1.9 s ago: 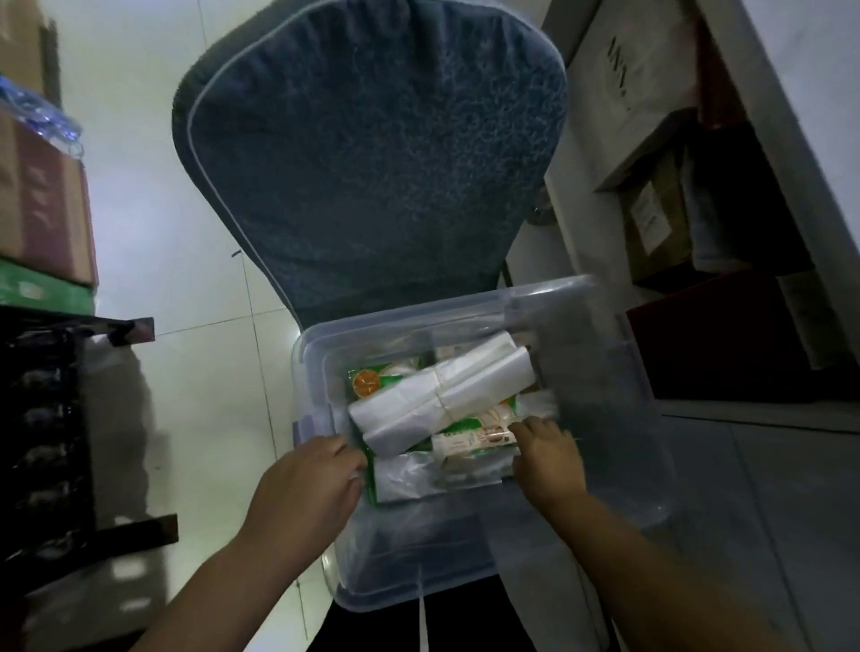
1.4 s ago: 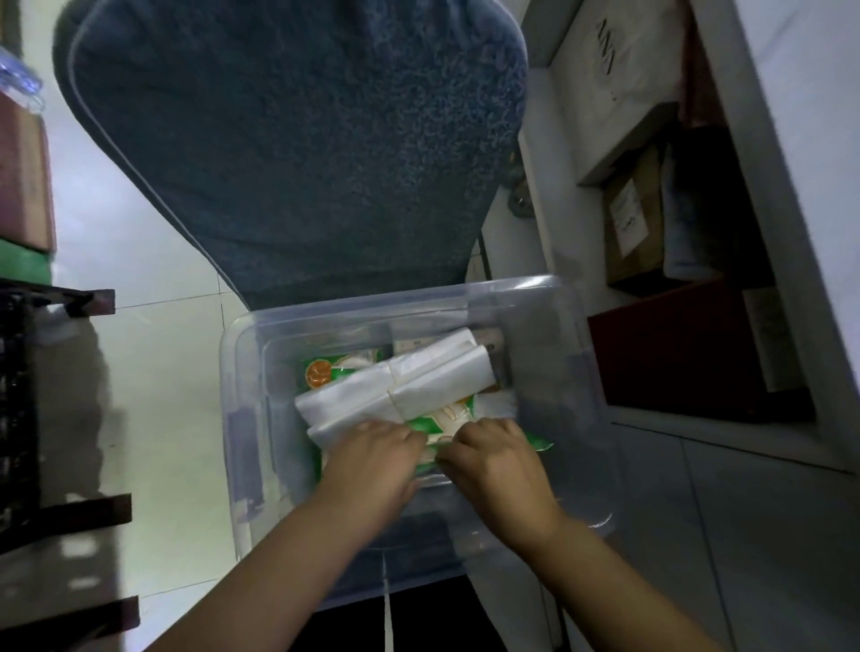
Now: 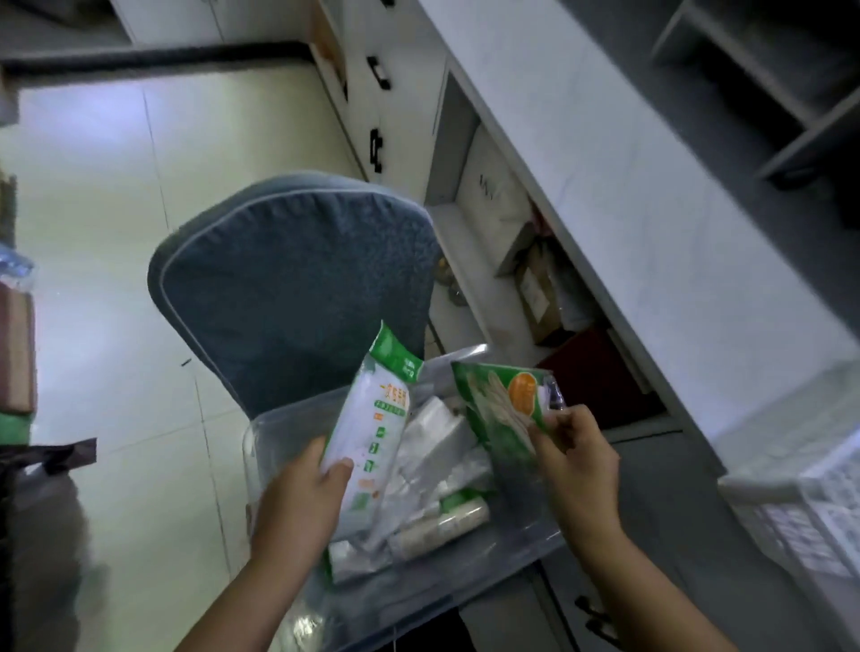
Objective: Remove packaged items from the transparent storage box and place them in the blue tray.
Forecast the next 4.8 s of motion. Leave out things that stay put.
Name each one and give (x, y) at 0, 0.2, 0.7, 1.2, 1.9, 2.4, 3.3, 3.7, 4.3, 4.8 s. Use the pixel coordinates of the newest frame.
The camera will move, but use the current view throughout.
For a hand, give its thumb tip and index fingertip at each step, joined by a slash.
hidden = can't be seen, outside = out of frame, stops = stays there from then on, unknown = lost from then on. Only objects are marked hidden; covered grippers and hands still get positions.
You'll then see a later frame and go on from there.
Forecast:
green disposable glove packet: (370, 430) (412, 418) (595, 492) outside hidden hidden hidden hidden outside hidden
green disposable glove packet: (508, 417) (473, 377) (607, 482) outside hidden outside outside outside outside outside
left hand: (345, 452)/(347, 449) (392, 427)/(397, 428) (594, 503)/(577, 451) outside unknown
right hand: (526, 429)/(543, 437) (513, 455)/(508, 429) (606, 610)/(593, 592) outside unknown

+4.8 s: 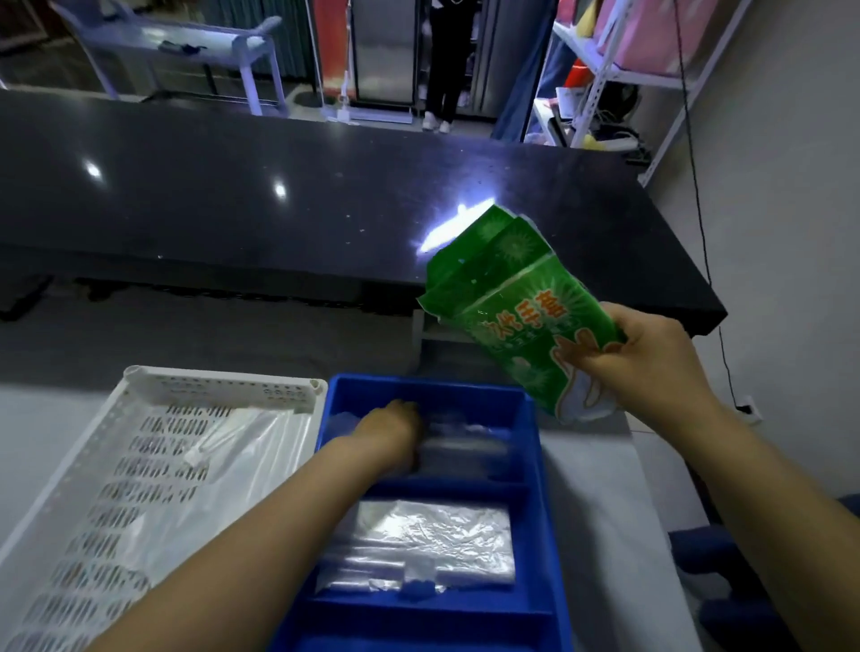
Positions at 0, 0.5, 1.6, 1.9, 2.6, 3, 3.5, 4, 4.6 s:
green disposable glove packet: (531, 323) (526, 326) (389, 432) (425, 427) stops
green disposable glove packet: (515, 309) (506, 313) (412, 413) hidden hidden hidden hidden (428, 379) (428, 379)
bunch of loose clear plastic gloves: (430, 444) (425, 436) (218, 403) (281, 407) (376, 485) (442, 414) (438, 407) (436, 433) (435, 436)
left hand: (411, 455)/(416, 427) (406, 437)/(409, 428) (165, 430)/(144, 436) (222, 424)/(233, 420) (415, 468)/(431, 430) (457, 448)/(448, 377) (416, 402)/(417, 378) (407, 479)/(416, 421) (380, 454)/(398, 438)
right hand: (555, 352)/(564, 336) (548, 354)/(555, 332) (430, 374)/(422, 372) (434, 355)/(424, 336) (418, 444)/(408, 391) (474, 428)/(467, 410) (443, 423)/(438, 377) (462, 446)/(448, 407) (462, 433)/(462, 436)

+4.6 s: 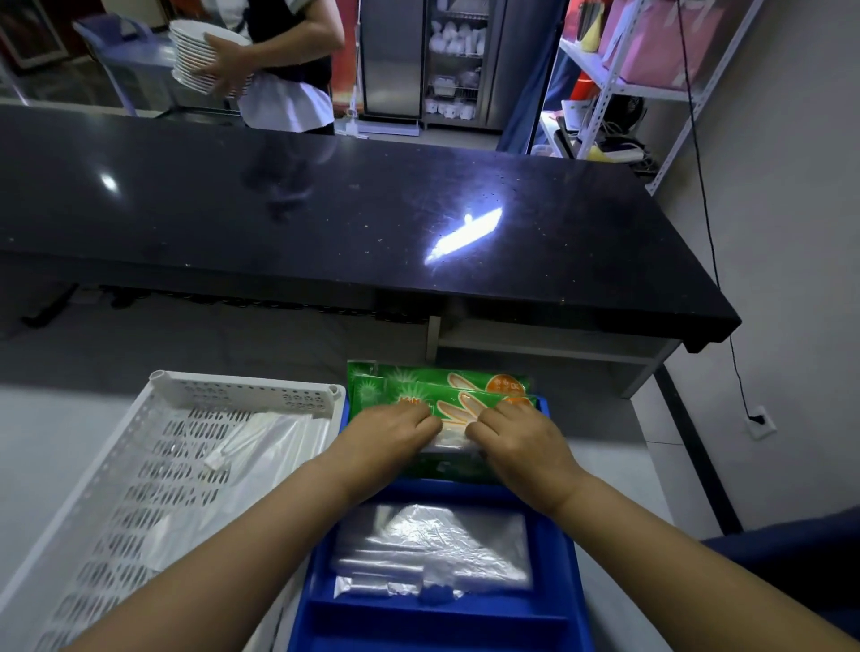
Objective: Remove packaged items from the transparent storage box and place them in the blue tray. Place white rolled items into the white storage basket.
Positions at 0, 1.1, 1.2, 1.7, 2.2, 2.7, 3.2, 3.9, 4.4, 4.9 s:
green disposable glove packet: (450, 417) (450, 417) (450, 417) (450, 417) (450, 417) (468, 428) (445, 418) stops
green disposable glove packet: (443, 384) (443, 384) (443, 384) (443, 384) (443, 384) (460, 391) hidden hidden hidden hidden
bunch of loose clear plastic gloves: (453, 441) (444, 469) (443, 469) (437, 474) (445, 473) (416, 484) stops
left hand: (398, 458)/(417, 442) (416, 460)/(404, 463) (409, 454)/(401, 460) (385, 458)/(394, 450) (385, 437)/(393, 432) (438, 406)/(426, 358) (350, 506)/(352, 473) unknown
right hand: (480, 438)/(479, 440) (474, 468)/(477, 462) (475, 466)/(480, 465) (474, 474)/(472, 462) (507, 450)/(507, 449) (528, 405)/(525, 393) (439, 456)/(438, 461) outside outside outside

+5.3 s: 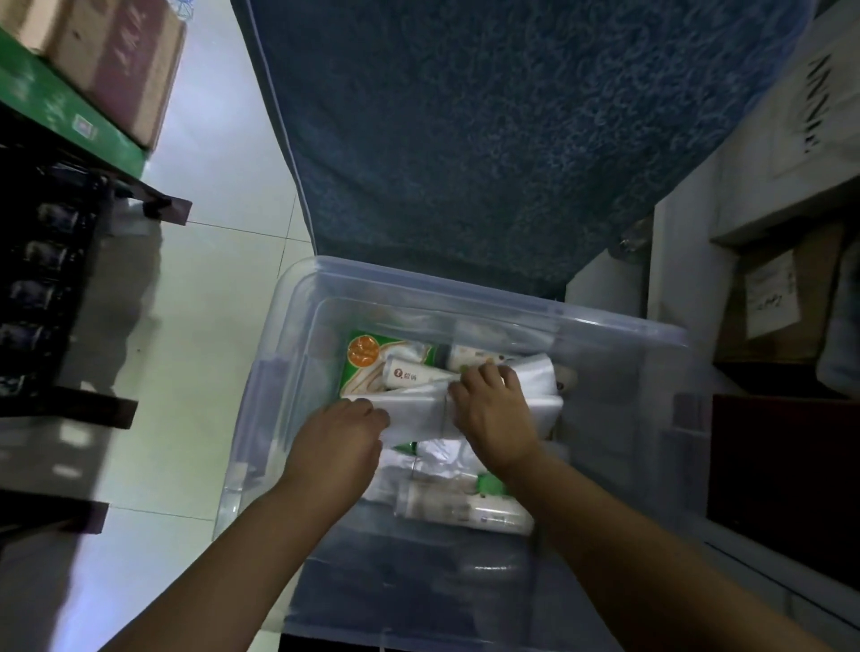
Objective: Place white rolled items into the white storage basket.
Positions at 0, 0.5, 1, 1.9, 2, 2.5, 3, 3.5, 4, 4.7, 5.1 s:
banded bundle of white plastic bags: (450, 410) (451, 441) (487, 474) hidden hidden hidden outside outside outside outside outside
left hand: (358, 479)/(376, 449) (410, 456)/(413, 420) (453, 504)/(479, 452) unknown
right hand: (463, 423)/(462, 394) (492, 476)/(486, 438) (532, 552)/(534, 510) unknown

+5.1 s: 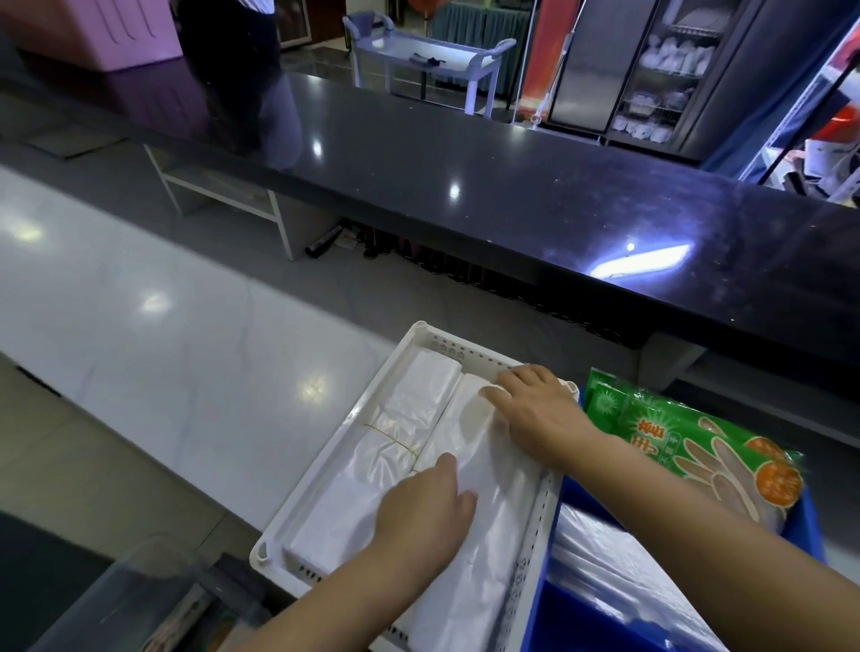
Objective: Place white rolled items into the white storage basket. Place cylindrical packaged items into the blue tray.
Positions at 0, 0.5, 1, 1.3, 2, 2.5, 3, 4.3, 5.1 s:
loose white plastic bags: (484, 518) (473, 517) (481, 478) stops
white roll with cartoon label: outside outside outside outside outside outside outside (147, 647) outside
left hand: (469, 480)/(455, 474) (426, 516)/(416, 463) (81, 631)/(76, 641) outside outside outside outside outside outside
right hand: (520, 424)/(500, 406) (463, 432)/(473, 435) (187, 568)/(205, 565) outside outside outside outside outside outside

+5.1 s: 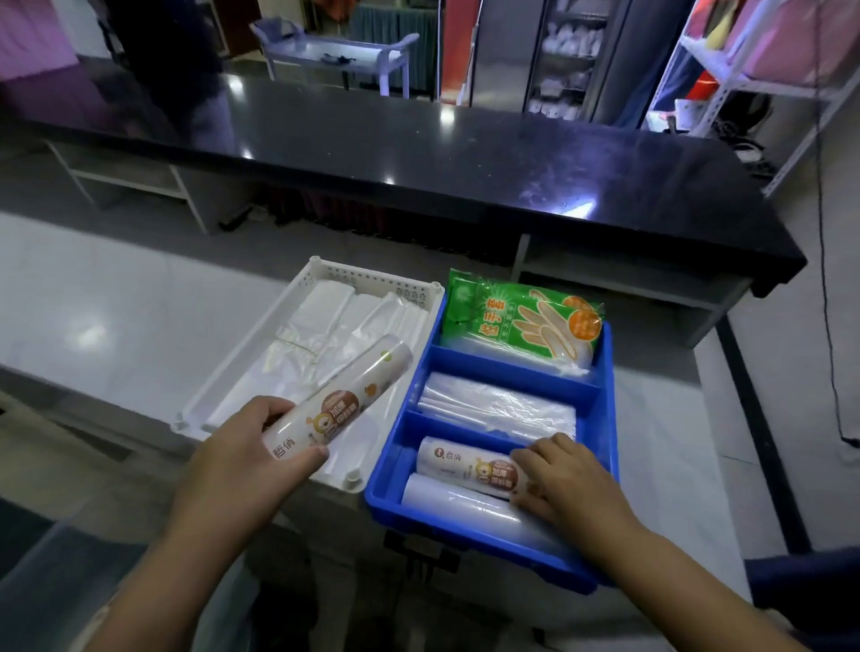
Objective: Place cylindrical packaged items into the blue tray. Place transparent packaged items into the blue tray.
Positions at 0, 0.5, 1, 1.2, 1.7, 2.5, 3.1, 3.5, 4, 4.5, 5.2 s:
white roll with cartoon label: (481, 469) (461, 443) (461, 443) (461, 443) (461, 443) (461, 443) hidden hidden hidden hidden hidden
white roll with cartoon label: (339, 401) (339, 375) (386, 369) (446, 409) (501, 508) (455, 498) hidden hidden hidden hidden hidden
plain cling film roll: (484, 516) (472, 508) (495, 449) (570, 461) (669, 456) (525, 452) (494, 479) (492, 477) hidden hidden hidden
left hand: (329, 451)/(307, 418) (323, 420)/(305, 383) (366, 407)/(357, 372) (418, 441)/(419, 403) (471, 512)/(482, 460) (402, 405)/(409, 395) (378, 396)/(382, 390) (181, 490)/(181, 497) outside outside outside
right hand: (512, 504)/(516, 470) (401, 486)/(394, 464) (466, 482)/(478, 417) (560, 435)/(590, 383) (685, 401)/(763, 378) (453, 440)/(463, 377) (409, 468)/(411, 413) (283, 485)/(290, 489) (3, 641)/(14, 633) outside/(87, 646) (153, 629)/(153, 618)

